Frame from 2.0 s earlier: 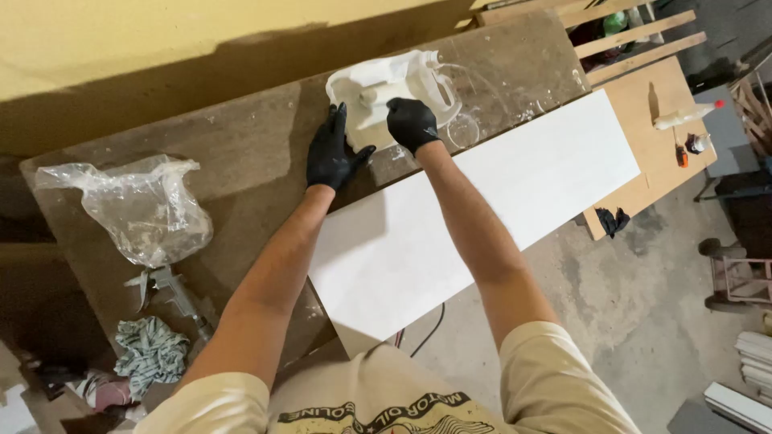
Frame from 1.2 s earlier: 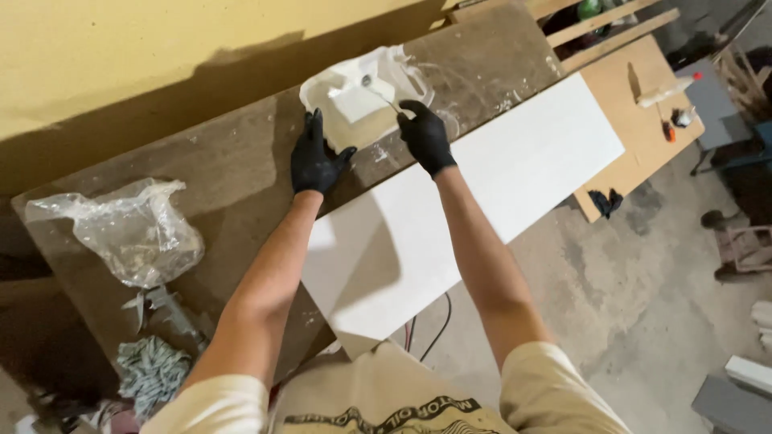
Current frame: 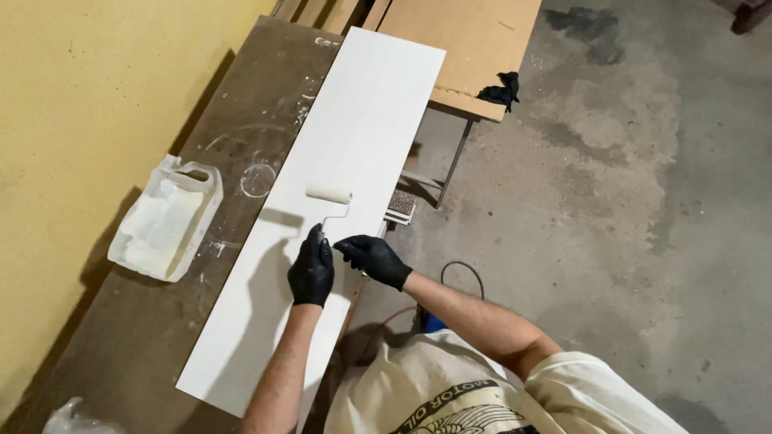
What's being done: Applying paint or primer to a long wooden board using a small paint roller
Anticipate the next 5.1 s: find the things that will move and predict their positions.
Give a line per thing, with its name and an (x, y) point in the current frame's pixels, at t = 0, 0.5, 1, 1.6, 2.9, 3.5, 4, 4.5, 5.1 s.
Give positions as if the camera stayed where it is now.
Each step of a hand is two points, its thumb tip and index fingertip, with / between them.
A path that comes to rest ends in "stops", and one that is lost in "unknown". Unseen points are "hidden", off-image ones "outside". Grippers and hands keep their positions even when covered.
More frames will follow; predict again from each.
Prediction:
small paint roller with black handle: (329, 194) (330, 130) (356, 89) (344, 133) (352, 106) (317, 155) (342, 57) (304, 165) (349, 49)
left hand: (325, 241)/(319, 225) (318, 159)/(321, 144) (347, 113)/(352, 100) (336, 163)/(340, 148) (351, 132)/(349, 122) (310, 187)/(313, 170) (336, 76)/(339, 74) (297, 195)/(299, 181) (343, 66)/(344, 64)
right hand: (341, 245)/(339, 242) (366, 209)/(365, 214) (381, 160)/(394, 171) (383, 166)/(390, 172) (384, 160)/(394, 169) (385, 156)/(395, 165) (382, 168)/(392, 176) (388, 162)/(397, 172) (384, 166)/(389, 172)

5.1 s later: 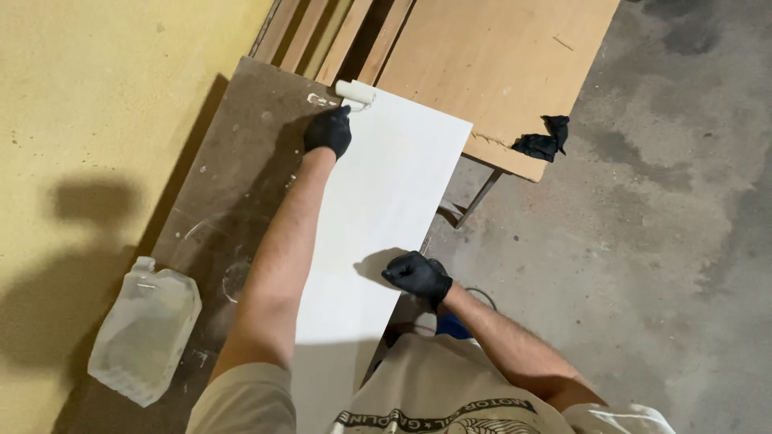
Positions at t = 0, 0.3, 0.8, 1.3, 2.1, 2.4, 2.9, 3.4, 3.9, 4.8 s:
small paint roller with black handle: (355, 93) (325, 176) (353, 95) (358, 82) (264, 319) (305, 210) (278, 304) (325, 195) (303, 268) (331, 122)
left hand: (347, 117)/(350, 109) (314, 210)/(319, 192) (345, 120)/(348, 117) (355, 89)/(348, 101) (253, 355)/(256, 338) (301, 231)/(299, 230) (268, 340)/(271, 325) (320, 222)/(322, 212) (291, 304)/(296, 285) (323, 141)/(319, 148)
right hand: (385, 275)/(391, 281) (387, 273)/(394, 281) (383, 274)/(399, 286) (381, 275)/(390, 281) (403, 249)/(404, 254) (395, 252)/(401, 262) (398, 246)/(401, 253) (390, 256)/(400, 268) (390, 257)/(397, 266) (380, 270)/(381, 272)

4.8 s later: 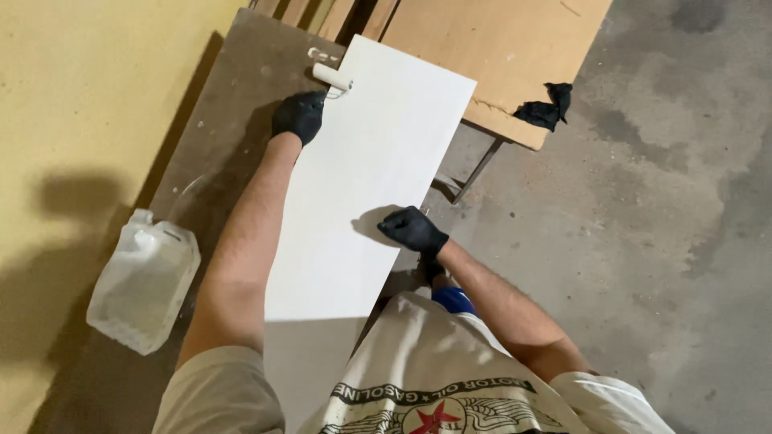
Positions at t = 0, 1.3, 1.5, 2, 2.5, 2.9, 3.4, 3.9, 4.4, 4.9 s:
small paint roller with black handle: (332, 78) (438, 98) (451, 78) (428, 70) (390, 52) (383, 50) (399, 55) (471, 75) (475, 78) (454, 82)
left hand: (323, 97)/(319, 106) (412, 179)/(384, 146) (425, 205)/(428, 178) (422, 211)/(426, 188) stops
right hand: (380, 228)/(380, 230) (425, 144)/(419, 140) (479, 106)/(476, 94) (456, 84)/(453, 80) (416, 69)/(415, 63) (407, 60)/(406, 58) (423, 70)/(423, 60) (506, 87)/(500, 86) (509, 95)/(501, 88) (490, 108)/(481, 103)

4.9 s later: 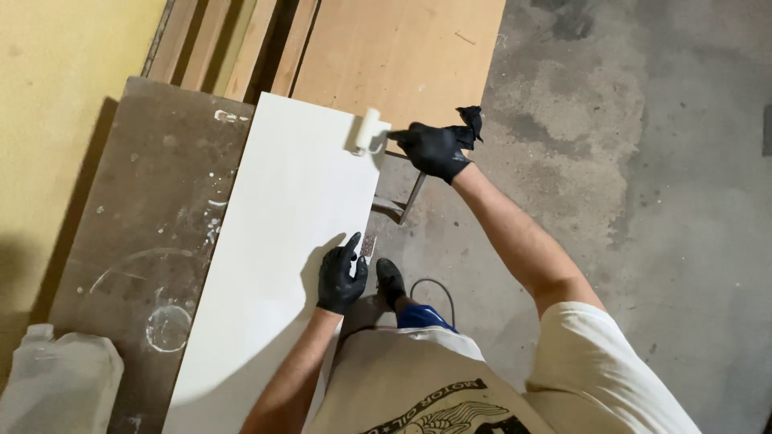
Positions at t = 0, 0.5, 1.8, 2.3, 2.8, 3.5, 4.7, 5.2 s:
small paint roller with black handle: (368, 130) (381, 132) (349, 117) (284, 99) (400, 144) (267, 290) (290, 234) (281, 314)
left hand: (360, 259)/(359, 234) (361, 257)/(360, 233) (362, 258)/(361, 234) (364, 255)/(360, 234) (360, 259)/(360, 235) (274, 341)/(264, 321) (286, 271)/(285, 252) (277, 352)/(278, 333)
right hand: (407, 150)/(397, 146) (414, 140)/(413, 139) (379, 126)/(377, 121) (315, 109)/(312, 103) (429, 163)/(424, 148) (293, 341)/(286, 332) (370, 304)/(353, 321) (340, 391)/(333, 390)

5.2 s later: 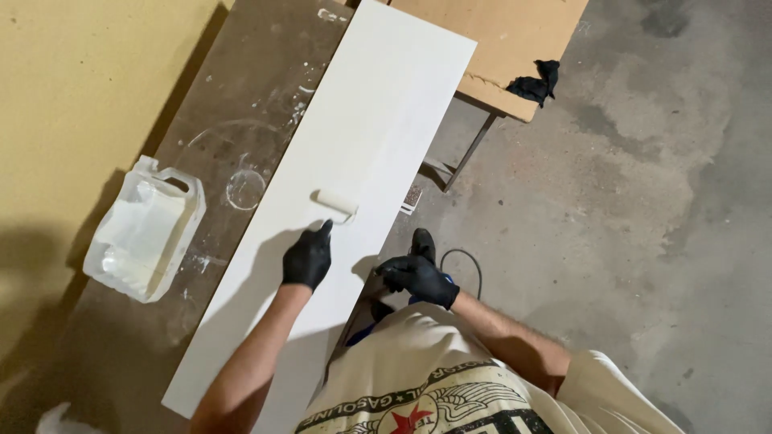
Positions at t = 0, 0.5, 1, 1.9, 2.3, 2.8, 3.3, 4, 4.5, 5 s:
small paint roller with black handle: (337, 203) (411, 33) (322, 219) (381, 67) (375, 81) (278, 255) (330, 115) (326, 136) (258, 247) (333, 73)
left hand: (327, 237)/(331, 220) (402, 54)/(404, 45) (310, 257)/(316, 239) (371, 92)/(375, 83) (364, 108)/(368, 97) (265, 296)/(270, 276) (321, 142)/(326, 128) (317, 167)/(319, 153) (249, 281)/(254, 265) (325, 101)/(329, 93)
right hand: (382, 270)/(376, 269) (430, 240)/(425, 243) (396, 251)/(391, 250) (408, 240)/(404, 244) (410, 246)/(406, 253) (350, 277)/(348, 282) (389, 242)/(386, 244) (384, 255)/(383, 260) (344, 260)/(345, 270) (353, 247)/(355, 256)

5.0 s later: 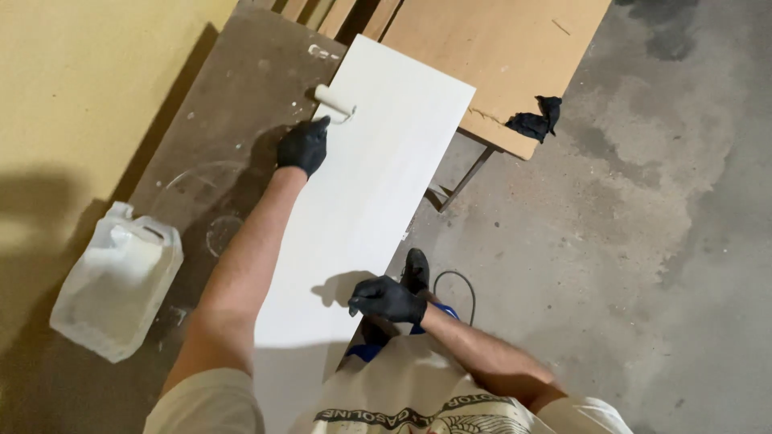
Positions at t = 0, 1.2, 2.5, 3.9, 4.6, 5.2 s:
small paint roller with black handle: (334, 101) (251, 257) (261, 259) (145, 298) (124, 266) (164, 262)
left hand: (324, 130)/(329, 121) (244, 295)/(249, 279) (267, 297)/(242, 282) (162, 316)/(128, 317) (153, 327)/(119, 327) (151, 338)/(115, 338)
right hand: (349, 301)/(351, 310) (356, 304)/(359, 314) (276, 320)/(273, 302) (139, 270)/(149, 260) (156, 272)/(165, 260) (189, 266)/(186, 259)

